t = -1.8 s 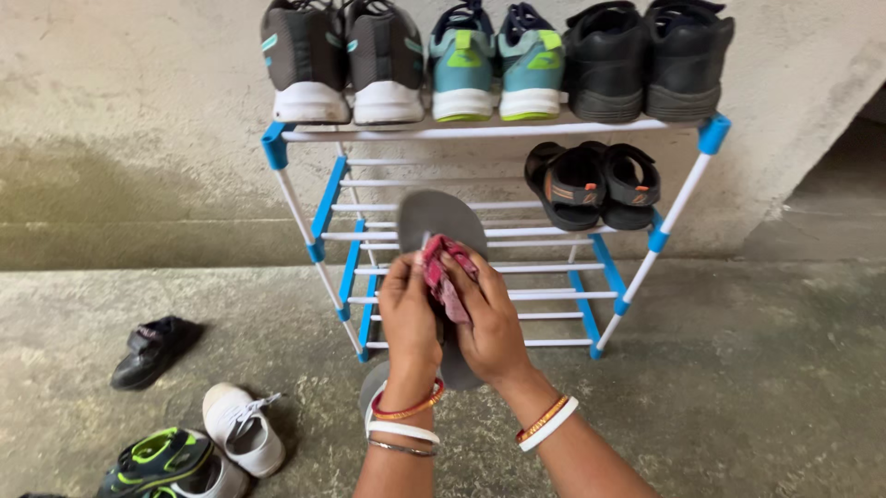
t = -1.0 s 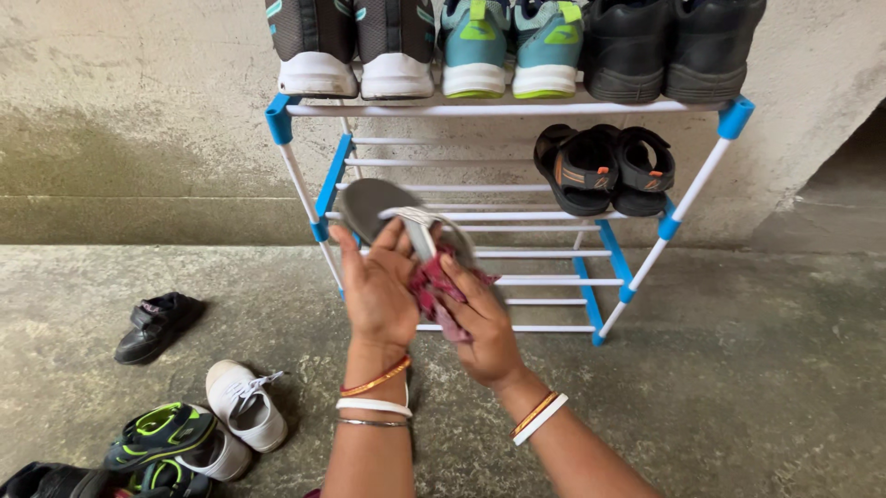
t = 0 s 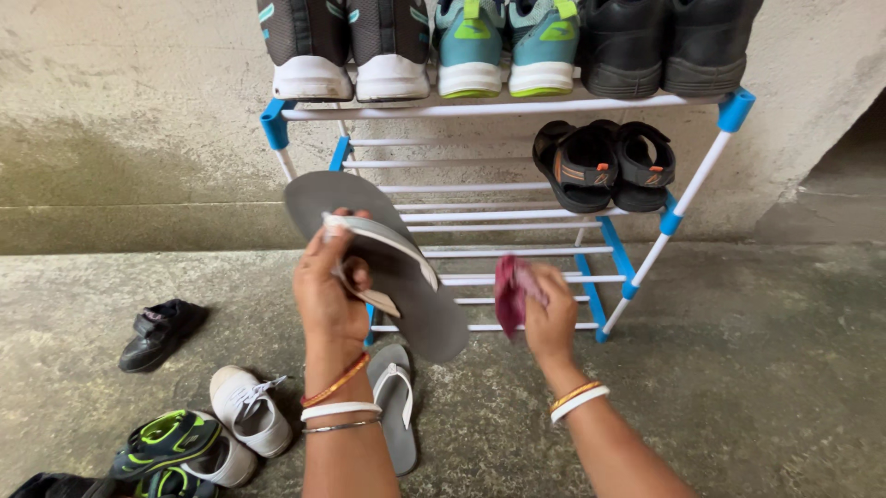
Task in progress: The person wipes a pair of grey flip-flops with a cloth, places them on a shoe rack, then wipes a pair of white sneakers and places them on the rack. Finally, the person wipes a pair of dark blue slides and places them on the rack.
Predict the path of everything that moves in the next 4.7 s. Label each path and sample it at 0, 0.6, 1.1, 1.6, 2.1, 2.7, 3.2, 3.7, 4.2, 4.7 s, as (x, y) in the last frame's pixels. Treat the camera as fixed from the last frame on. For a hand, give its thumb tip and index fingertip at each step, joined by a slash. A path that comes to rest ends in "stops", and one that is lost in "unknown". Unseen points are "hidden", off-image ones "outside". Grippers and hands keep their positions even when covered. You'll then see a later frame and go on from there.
grey flip-flop: (381, 263) (414, 265) (504, 305) (529, 320) (514, 286) (476, 284) (493, 294) (453, 280) (426, 268) (407, 234)
pink cloth: (515, 293) (518, 263) (592, 204) (561, 228) (564, 230) (525, 229) (524, 230) (528, 248) (526, 244) (440, 277)
left hand: (341, 232)/(343, 213) (396, 239)/(403, 220) (519, 289)/(521, 289) (553, 305)/(546, 291) (529, 278)/(527, 271) (474, 257)/(479, 247) (480, 253)/(488, 245) (427, 241)/(433, 232) (398, 235)/(414, 223) (348, 233)/(415, 222)
right hand: (525, 284)/(518, 264) (526, 273)/(512, 253) (585, 210)/(587, 185) (567, 229)/(562, 202) (581, 210)/(578, 193) (530, 236)/(519, 220) (537, 249)/(538, 205) (536, 262)/(531, 221) (543, 267)/(516, 221) (457, 319)/(433, 289)

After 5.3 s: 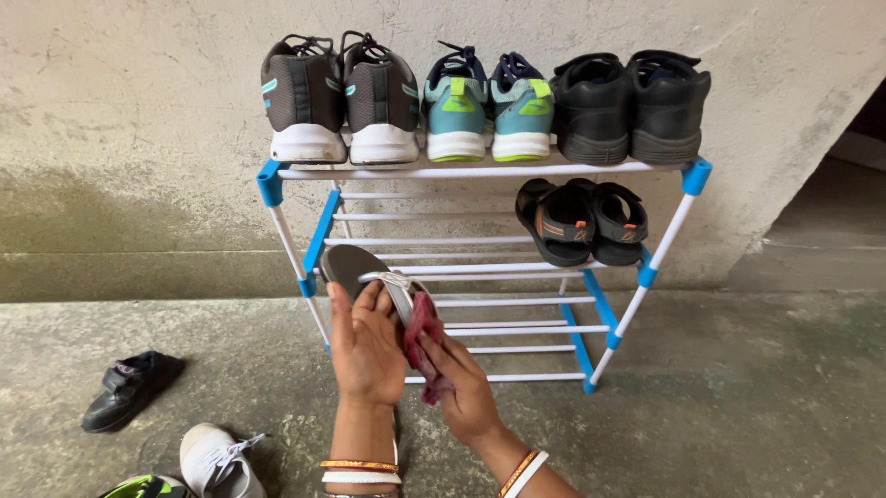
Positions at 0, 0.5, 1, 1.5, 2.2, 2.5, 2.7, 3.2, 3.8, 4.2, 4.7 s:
grey flip-flop: (383, 293) (409, 309) (382, 302) (405, 286) (392, 295) (392, 288) (382, 287) (388, 277) (381, 280) (411, 265) (364, 286)
pink cloth: (426, 343) (444, 323) (442, 355) (458, 286) (528, 295) (485, 326) (529, 289) (420, 366) (466, 317) (444, 295) (448, 320)
left hand: (327, 289)/(392, 269) (351, 279)/(412, 267) (317, 275)/(385, 258) (316, 281)/(395, 247) (279, 285)/(351, 240) (299, 287)/(365, 241) (273, 290)/(345, 238) (291, 287)/(379, 239) (279, 286)/(359, 236) (375, 278)/(428, 256) (280, 286)/(342, 241)
right hand: (442, 372)/(422, 333) (457, 352)/(439, 321) (458, 380)/(445, 358) (463, 335)/(457, 309) (545, 289)/(543, 259) (500, 333)/(484, 306) (532, 297)/(532, 264) (453, 365)/(408, 351) (486, 330)/(462, 294) (459, 315)/(448, 276) (463, 341)/(446, 312)

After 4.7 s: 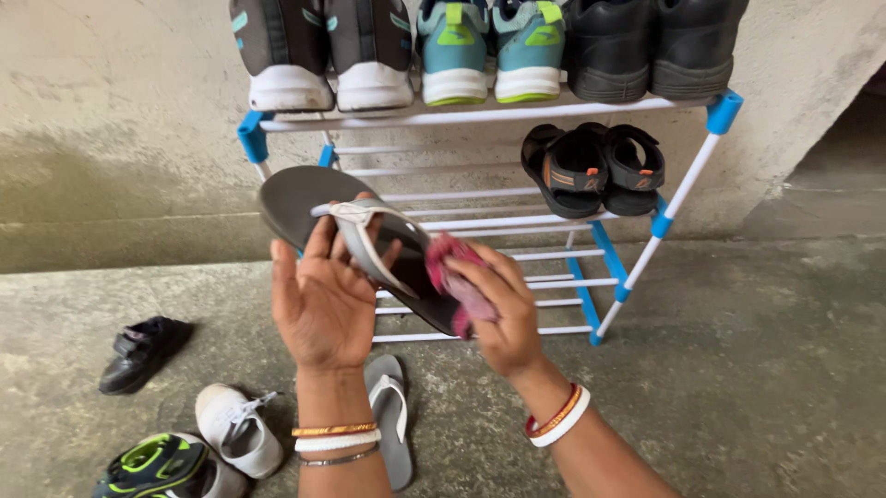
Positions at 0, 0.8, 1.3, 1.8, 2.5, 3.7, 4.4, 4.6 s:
grey flip-flop: (367, 246) (427, 293) (435, 291) (433, 343) (445, 381) (451, 407) (468, 403) (480, 395)
grey flip-flop: (390, 421) (390, 421) (390, 421) (390, 421) (390, 421) (390, 368) (390, 362) (401, 383)
pink cloth: (457, 281) (466, 245) (461, 237) (512, 378) (540, 422) stops
left hand: (276, 246)/(342, 199) (420, 259)/(425, 238) (425, 255)/(433, 240) (436, 302)/(441, 296) (437, 349)/(440, 344) (397, 425)/(390, 410) (394, 393)/(394, 384) (388, 384)/(385, 375)
right hand: (473, 302)/(454, 273) (470, 285)/(457, 268) (483, 282)/(456, 253) (507, 381)/(502, 369) (456, 382)/(468, 358) (469, 397)/(468, 385) (483, 385)/(484, 375) (498, 369)/(500, 358)

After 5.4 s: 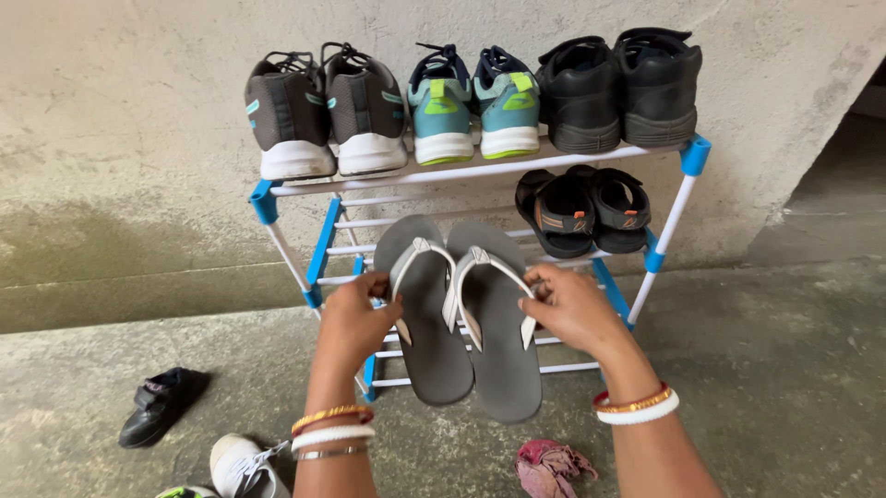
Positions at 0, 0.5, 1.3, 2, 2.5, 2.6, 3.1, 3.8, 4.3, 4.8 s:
grey flip-flop: (494, 318) (489, 260) (488, 249) (485, 222) (485, 221) (485, 222) (484, 219) (487, 219) (480, 212) (480, 212)
grey flip-flop: (425, 307) (438, 247) (441, 239) (440, 225) (440, 224) (439, 225) (438, 224) (442, 226) (438, 216) (438, 216)
left hand: (399, 297)/(386, 281) (415, 248)/(409, 226) (458, 307)/(432, 261) (454, 277)/(432, 245) (454, 274)/(433, 241) (453, 275)/(432, 242) (453, 273)/(433, 242) (453, 275)/(422, 237) (410, 340)/(381, 312) (347, 438)/(325, 430)
right hand: (523, 304)/(526, 289) (509, 243)/(519, 231) (499, 314)/(508, 278) (497, 273)/(501, 249) (497, 269)/(501, 247) (497, 269)/(501, 247) (492, 267)/(500, 243) (497, 268)/(503, 244) (484, 302)/(484, 275) (405, 364)/(398, 351)

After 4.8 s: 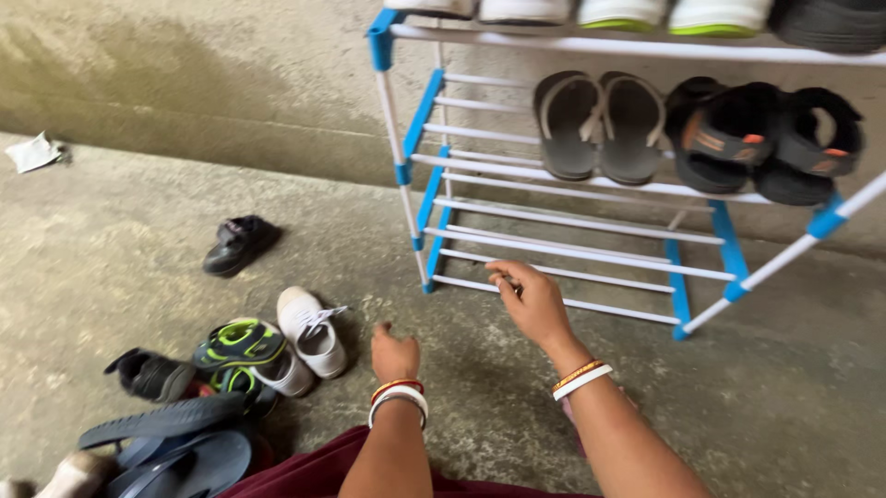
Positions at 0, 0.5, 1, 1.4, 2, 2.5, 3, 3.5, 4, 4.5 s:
white sneaker with laces: (312, 331) (312, 331) (316, 320) (357, 348) (422, 321) (495, 344) (499, 368) stops
white sneaker without laces: (284, 371) (284, 371) (284, 371) (284, 371) (284, 371) (284, 371) (284, 371) (285, 325) (293, 297) (458, 304)
left hand: (407, 337)/(386, 324) (384, 341)/(357, 327) (362, 358)/(341, 341) (391, 370)/(395, 362) (421, 348)/(406, 334) (477, 367)/(477, 352) (349, 354)/(326, 344) (323, 347)/(315, 359) (316, 300)/(329, 314) (487, 314)/(468, 324)
right hand: (497, 280)/(491, 265) (438, 321)/(431, 310) (425, 329)/(420, 319) (398, 362)/(391, 344) (439, 382)/(450, 381) (485, 410)/(500, 409) (412, 362)/(417, 353) (345, 359)/(329, 336) (329, 314)/(310, 296) (496, 307)/(499, 304)

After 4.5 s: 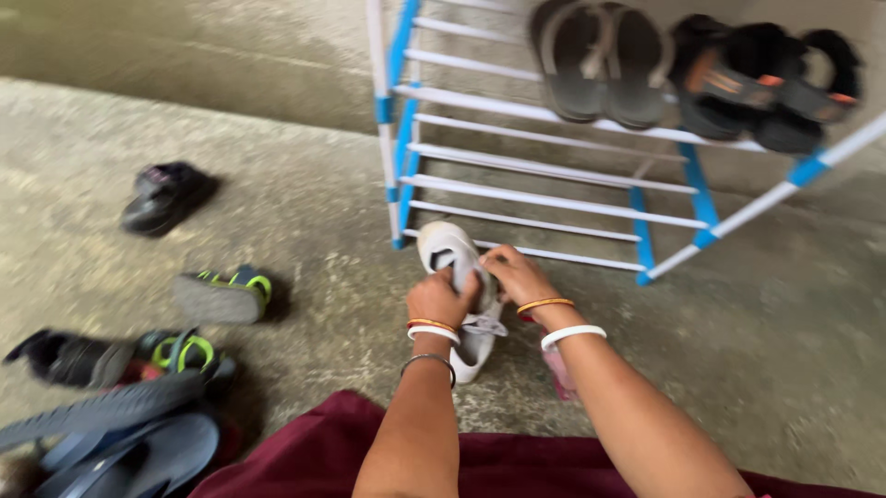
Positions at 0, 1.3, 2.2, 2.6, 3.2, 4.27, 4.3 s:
pink cloth: (556, 368) (581, 318) hidden hidden hidden hidden hidden
white sneaker without laces: (454, 263) (511, 295) (786, 105) outside outside outside outside
left hand: (475, 273)/(453, 285) (501, 298)/(498, 312) (670, 137)/(666, 127) outside outside/(870, 70) (863, 168)/(856, 136) (856, 169)/(847, 138)
right hand: (484, 265)/(483, 263) (543, 337)/(547, 318) outside outside outside outside outside

